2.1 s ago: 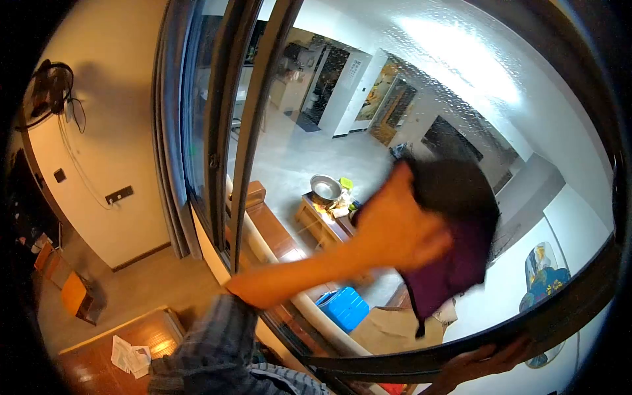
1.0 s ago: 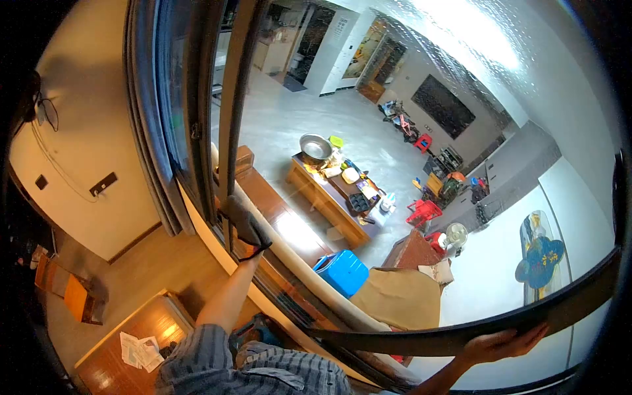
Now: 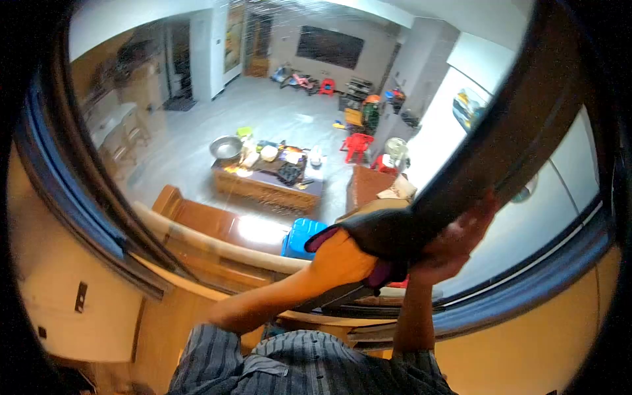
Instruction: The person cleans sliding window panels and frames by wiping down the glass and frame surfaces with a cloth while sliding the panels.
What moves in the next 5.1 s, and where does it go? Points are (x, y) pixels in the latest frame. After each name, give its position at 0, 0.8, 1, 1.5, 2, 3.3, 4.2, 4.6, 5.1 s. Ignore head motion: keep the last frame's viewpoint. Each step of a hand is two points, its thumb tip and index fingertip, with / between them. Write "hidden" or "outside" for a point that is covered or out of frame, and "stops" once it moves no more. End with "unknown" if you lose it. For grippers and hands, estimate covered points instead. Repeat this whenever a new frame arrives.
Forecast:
purple and dark grey cleaning cloth: (373, 242) (371, 201) (334, 264) (300, 294) (352, 212) (306, 248) (217, 156) (140, 177) (196, 254)
left hand: (378, 257)/(388, 235) (395, 218)/(392, 180) (349, 273)/(352, 251) (309, 301)/(311, 292) (371, 223)/(368, 191) (316, 243)/(314, 228) (264, 159)/(201, 129) (165, 169)/(130, 161) (191, 255)/(195, 250)
right hand: (455, 239)/(492, 202) (463, 241)/(487, 198) (465, 244)/(493, 201) (480, 220)/(508, 184) (458, 207)/(485, 183) (438, 192)/(483, 185) (444, 190)/(482, 173) (450, 199)/(484, 173) (427, 197)/(476, 169)

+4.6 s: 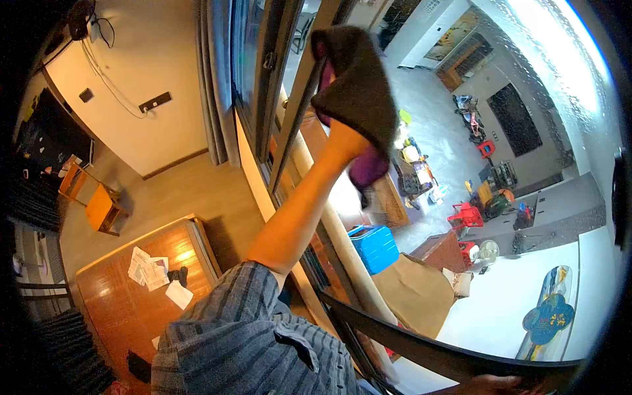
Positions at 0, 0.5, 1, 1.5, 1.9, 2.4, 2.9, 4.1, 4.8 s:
purple and dark grey cleaning cloth: (355, 99) (297, 181) (335, 140) (403, 293) (345, 220) (353, 126) hidden (381, 41) (539, 10)
left hand: (385, 120)/(365, 77) (293, 178)/(299, 176) (344, 162)/(337, 144) (402, 269)/(410, 248) (360, 205)/(360, 187) (387, 134)/(381, 110) unknown

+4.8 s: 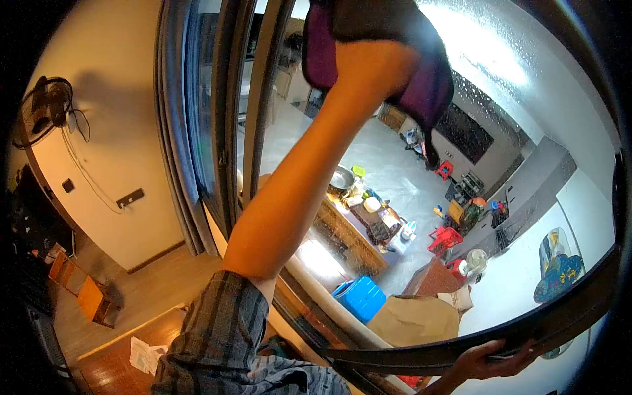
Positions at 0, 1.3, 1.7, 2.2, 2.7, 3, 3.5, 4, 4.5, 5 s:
purple and dark grey cleaning cloth: (385, 54) (479, 94) (341, 196) (318, 251) (525, 94) (500, 143) (371, 246) (395, 264) (545, 182) (412, 278)
left hand: (403, 34)/(395, 18) (520, 89)/(521, 53) (382, 221)/(377, 189) (342, 271)/(342, 248) (559, 138)/(563, 89) (511, 180)/(518, 139) (379, 274)/(383, 256) (431, 282)/(442, 257) (567, 214)/(572, 180) (416, 306)/(425, 288)
right hand: (507, 342)/(532, 331) (441, 287)/(463, 254) (359, 272)/(375, 230) (283, 306)/(287, 270) (524, 109)/(556, 46) (486, 157)/(530, 104) (348, 278)/(359, 243) (356, 307)/(376, 283) (549, 218)/(582, 179) (386, 314)/(403, 294)

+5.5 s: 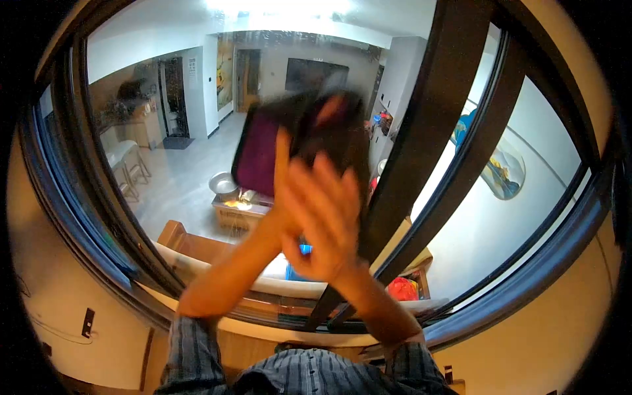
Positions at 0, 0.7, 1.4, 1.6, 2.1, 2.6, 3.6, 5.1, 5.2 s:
purple and dark grey cleaning cloth: (301, 148) (319, 215) (308, 292) (316, 283) (416, 91) (420, 110) (363, 71) (118, 65) (120, 74)
left hand: (352, 167)/(349, 134) (329, 223)/(330, 203) (323, 300)/(324, 286) (333, 291)/(333, 272) (468, 109)/(485, 30) (465, 125)/(480, 92) (420, 79)/(443, 16) (118, 53)/(91, 45) (109, 58)/(88, 53)
right hand: (282, 230)/(281, 182) (302, 285)/(295, 261) (329, 326)/(324, 318) (341, 315)/(334, 310) (387, 298)/(383, 296) (391, 290)/(384, 286) (381, 270)/(383, 257) (393, 224)/(408, 205) (393, 225)/(410, 205)

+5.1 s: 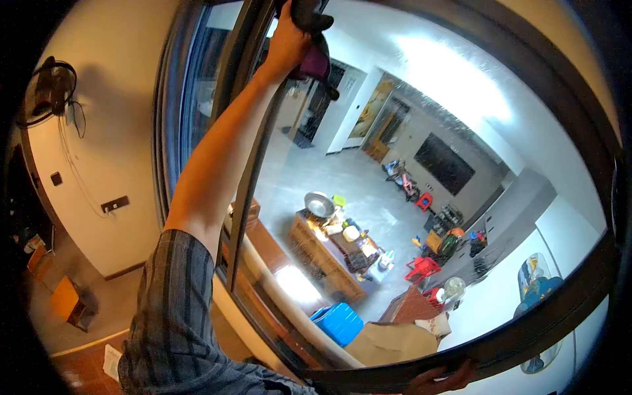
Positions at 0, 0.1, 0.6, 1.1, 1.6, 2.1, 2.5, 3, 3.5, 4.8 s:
purple and dark grey cleaning cloth: (311, 41) (308, 51) (277, 110) (250, 178) (247, 245) (276, 267) (350, 331) (293, 325) (210, 333) (242, 362)
left hand: (318, 30)/outside (306, 27)/(285, 4) (285, 89)/(263, 60) (259, 169)/(235, 148) (248, 234)/(230, 225) (288, 275)/(283, 264) (356, 350)/(367, 331) (270, 303)/(291, 304) (180, 326)/(192, 317) (224, 362)/(230, 352)
right hand: (446, 365)/(468, 358) (446, 366)/(469, 359) (446, 365)/(474, 360) (448, 361)/(474, 360) (377, 351)/(389, 342) (371, 367)/(378, 357) (379, 372)/(385, 364) (340, 373)/(338, 372) (297, 382)/(294, 380) (298, 376)/(292, 374)

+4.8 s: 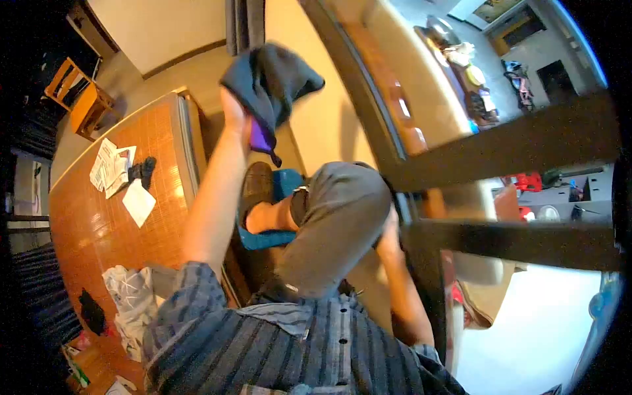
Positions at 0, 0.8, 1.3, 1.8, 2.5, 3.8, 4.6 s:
right hand: (381, 202)/(366, 196) (359, 223)/(364, 200) (363, 237)/(365, 213) (366, 240)/(366, 219) (367, 242)/(362, 222) (318, 146)/(320, 141) (298, 123)/(300, 120)

